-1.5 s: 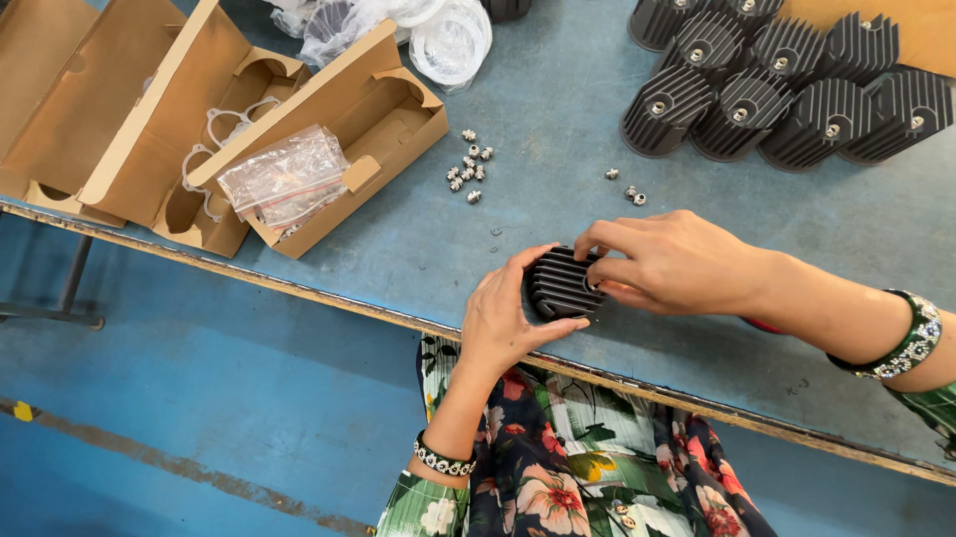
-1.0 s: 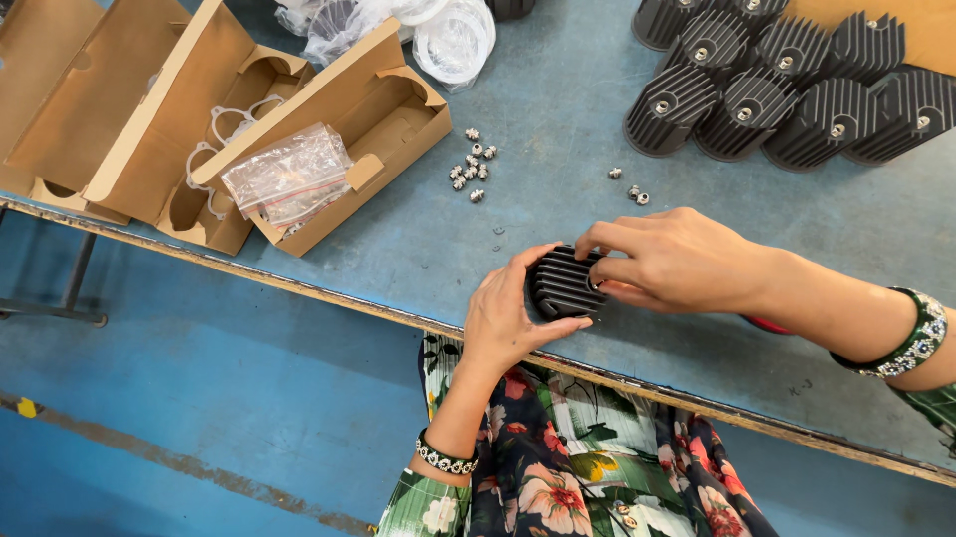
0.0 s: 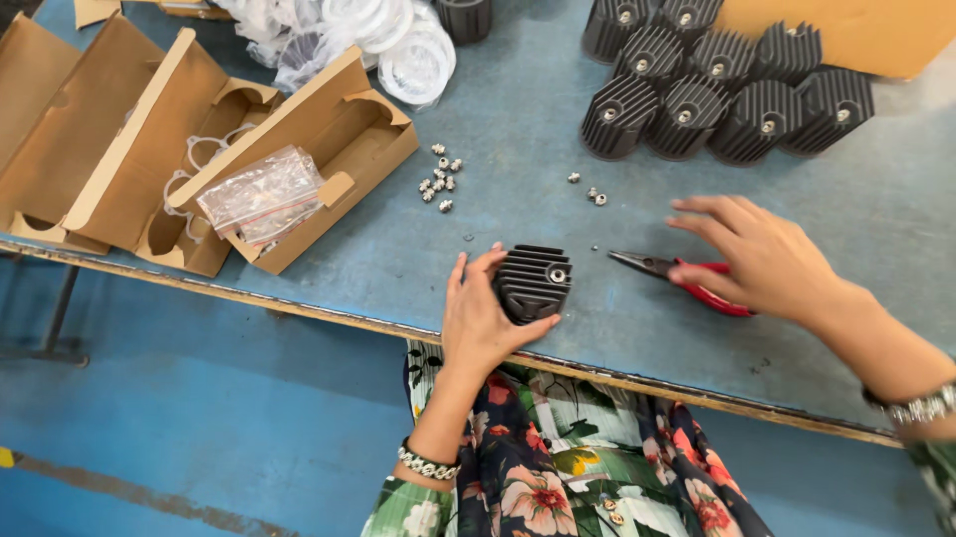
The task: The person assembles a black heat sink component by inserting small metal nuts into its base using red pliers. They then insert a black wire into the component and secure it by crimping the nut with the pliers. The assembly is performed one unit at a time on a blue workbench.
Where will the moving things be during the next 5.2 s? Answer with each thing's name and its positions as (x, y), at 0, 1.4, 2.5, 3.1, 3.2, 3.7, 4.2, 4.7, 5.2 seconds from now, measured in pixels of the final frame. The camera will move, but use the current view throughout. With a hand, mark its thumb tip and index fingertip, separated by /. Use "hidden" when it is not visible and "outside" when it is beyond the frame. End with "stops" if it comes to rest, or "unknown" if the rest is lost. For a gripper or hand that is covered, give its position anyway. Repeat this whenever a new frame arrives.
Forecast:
black finned heat sink: (532, 283) (508, 259) (516, 250) (521, 249) (519, 251) (520, 254) (514, 256) stops
red-handled pliers: (684, 277) (611, 380) (579, 334) (568, 333) (568, 333) (568, 336) (539, 349) (551, 329) (534, 350)
left hand: (554, 316)/(497, 248) (482, 244)/(492, 214) (485, 258)/(487, 239) (491, 256)/(492, 237) (491, 256)/(493, 238) (497, 257)/(495, 234) (485, 259)/(489, 237) (487, 255)/(488, 236) (477, 256)/(485, 237)
right hand: (674, 279)/(676, 224) (638, 390)/(626, 371) (629, 369)/(618, 359) (620, 366)/(610, 360) (620, 365)/(613, 367) (616, 369)/(613, 369) (637, 350)/(610, 385) (608, 367)/(620, 340) (628, 344)/(602, 380)

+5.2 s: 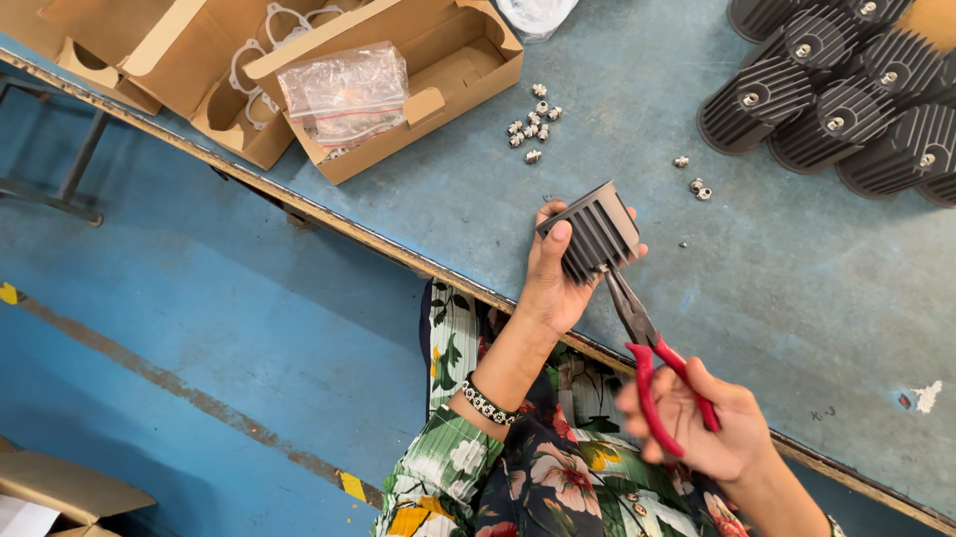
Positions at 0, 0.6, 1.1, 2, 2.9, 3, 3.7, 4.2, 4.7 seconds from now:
right hand: (695, 357)/(661, 388) (694, 361)/(644, 362) (656, 383)/(624, 360) (686, 371)/(660, 384) (650, 382)/(665, 353) (651, 385)/(638, 383) (657, 375)/(670, 348) (694, 364)/(658, 399) (646, 382)/(646, 360)

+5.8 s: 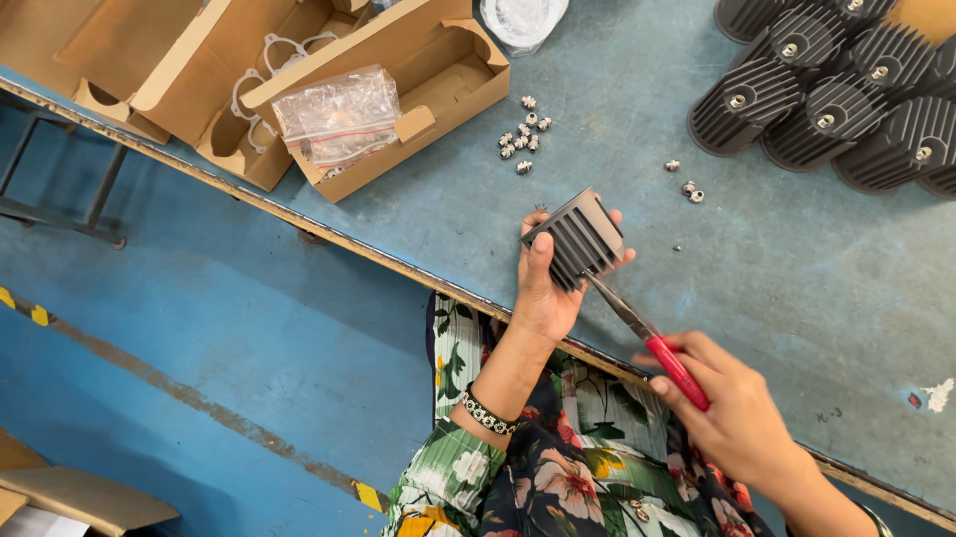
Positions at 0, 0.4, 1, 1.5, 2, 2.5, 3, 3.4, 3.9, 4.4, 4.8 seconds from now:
black finned heat sink: (577, 239) (577, 238) (577, 238) (582, 246) (578, 236) (578, 237) (579, 238) (578, 239) (593, 210) (656, 42) (708, 26)
red-handled pliers: (653, 340) (643, 351) (654, 341) (653, 356) (655, 333) (660, 342) (661, 346) (651, 346) (848, 325) (849, 330) (795, 336)
left hand: (543, 238)/(551, 217) (542, 244)/(550, 219) (549, 239)/(550, 218) (559, 257)/(557, 226) (548, 236)/(549, 217) (561, 242)/(551, 219) (559, 250)/(548, 225) (551, 244)/(550, 215) (570, 237)/(590, 176) (669, 60)/outside outside
right hand: (657, 385)/(649, 362) (694, 359)/(680, 398) (653, 380)/(647, 367) (704, 376)/(678, 413) (647, 377)/(664, 343) (658, 380)/(655, 369) (679, 382)/(657, 396) (668, 379)/(638, 395) (835, 354)/(804, 349) (837, 360)/(803, 354) (768, 339)/(747, 341)

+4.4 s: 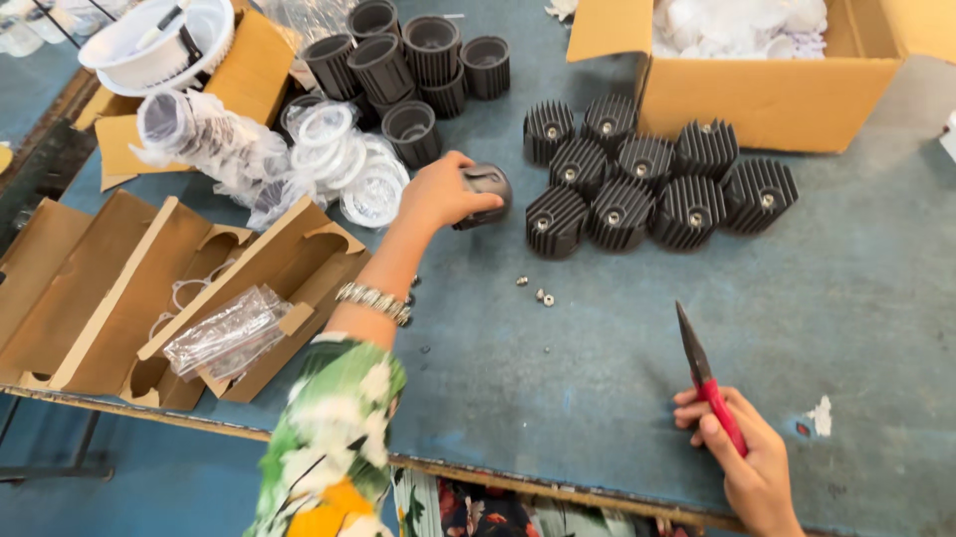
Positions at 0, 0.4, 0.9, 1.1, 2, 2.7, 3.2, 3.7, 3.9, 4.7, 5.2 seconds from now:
black finned heat sink: (481, 195) (524, 176) stops
red-handled pliers: (708, 386) (699, 391) (711, 372) (709, 375) (714, 380) (711, 382) (706, 381) (697, 378) (705, 379) (768, 399) (760, 409)
black finned heat sink: (432, 48) (432, 48) (439, 40) (437, 44) (455, 304) stops
small metal nut: (521, 280) (521, 280) (521, 280) (521, 280) hidden hidden (507, 368) (524, 390) (525, 391) (531, 396) (532, 396)
left hand: (496, 205)/(467, 166) (533, 135)/(504, 107) (438, 56)/(440, 50) (437, 57)/(429, 51) (539, 281)/(538, 270) (541, 312)/(539, 310) (518, 372)/(523, 356) (540, 395)/(536, 378) (541, 396)/(539, 379) (546, 402)/(544, 386) (547, 405)/(545, 388)
right hand: (706, 418)/(684, 416) (677, 401)/(664, 406) (677, 381)/(667, 391) (690, 383)/(677, 388) (716, 409)/(690, 407) (710, 412)/(686, 408) (697, 409)/(684, 402) (689, 408)/(677, 403) (696, 409)/(683, 403) (734, 420)/(735, 413) (731, 406)/(723, 407)

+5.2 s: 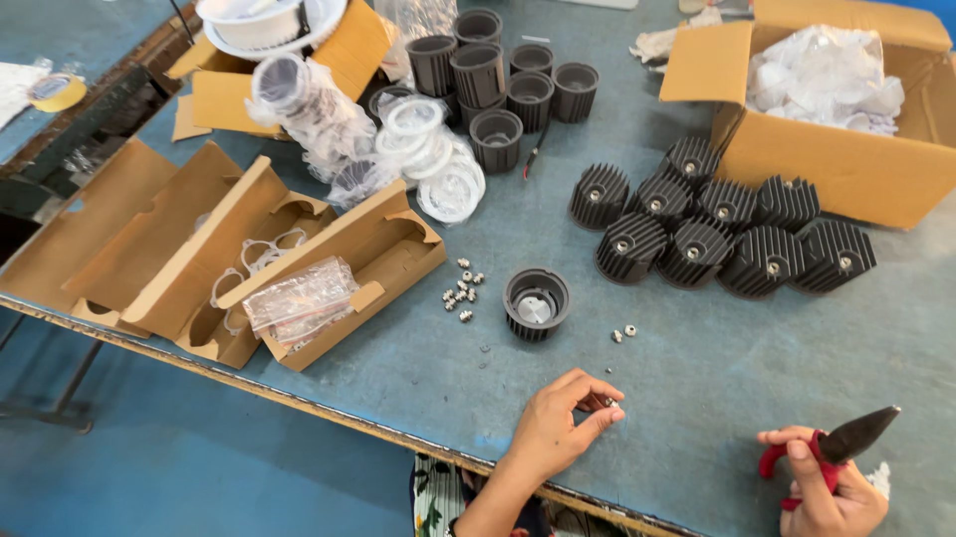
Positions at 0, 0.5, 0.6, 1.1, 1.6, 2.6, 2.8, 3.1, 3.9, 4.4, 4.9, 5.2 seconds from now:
red-handled pliers: (822, 450) (807, 433) (807, 435) (803, 430) (781, 405) (811, 436) (802, 433) (800, 432) (794, 413) (775, 409) (775, 416) (759, 416)
small metal nut: (612, 403) (610, 405) (613, 405) (611, 406) (605, 398) (614, 406) (613, 405) (611, 404) (607, 400) (600, 386) (597, 395) (606, 395)
left hand: (620, 415)/(617, 399) (618, 417)/(612, 402) (619, 419)/(614, 404) (619, 419)/(614, 406) (616, 407)/(599, 402) (622, 417)/(607, 406) (618, 408)/(605, 408) (611, 401)/(600, 412) (612, 413)/(612, 396) (592, 390)/(609, 378) (597, 396)/(602, 387) (613, 408)/(609, 390)
right hand: (792, 444)/(781, 444) (780, 431)/(767, 436) (779, 425)/(764, 432) (776, 421)/(763, 428) (774, 422)/(753, 426) (790, 431)/(775, 438) (780, 432)/(770, 436) (773, 429)/(761, 431) (774, 425)/(761, 427) (763, 424)/(750, 417) (763, 433)/(752, 421) (729, 434)/(727, 423)

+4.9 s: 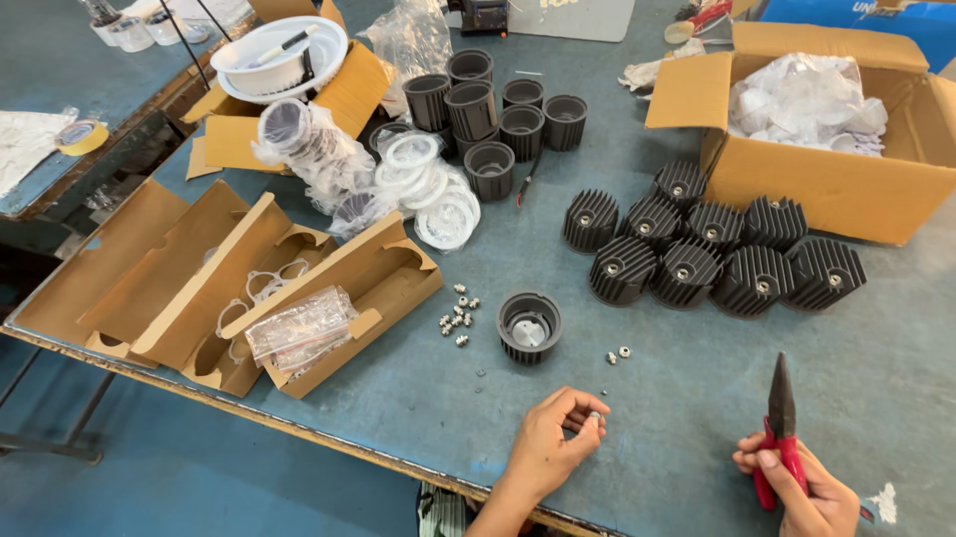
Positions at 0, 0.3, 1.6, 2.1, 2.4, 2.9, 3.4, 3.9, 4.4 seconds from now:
red-handled pliers: (780, 437) (761, 438) (684, 465) (691, 451) (700, 458) (705, 448) (745, 421) (761, 421) (776, 410)
small metal nut: (597, 418) (607, 419) (646, 472) (652, 464) (660, 471) (664, 461) (716, 432) stops
short black wire: (529, 179) (529, 179) (529, 179) (529, 179) (529, 179) (529, 179) (529, 179) (542, 169) (574, 259)
left hand: (596, 420)/(601, 410) (612, 431)/(608, 414) (616, 463)/(610, 425) unknown
right hand: (768, 455)/(757, 443) (732, 457)/(730, 445) (655, 481)/(652, 461) (660, 472)/(657, 459) (667, 480)/(665, 464) (672, 470)/(672, 457) (733, 439)/(750, 423) (744, 437)/(755, 422) (755, 424)/(767, 412)

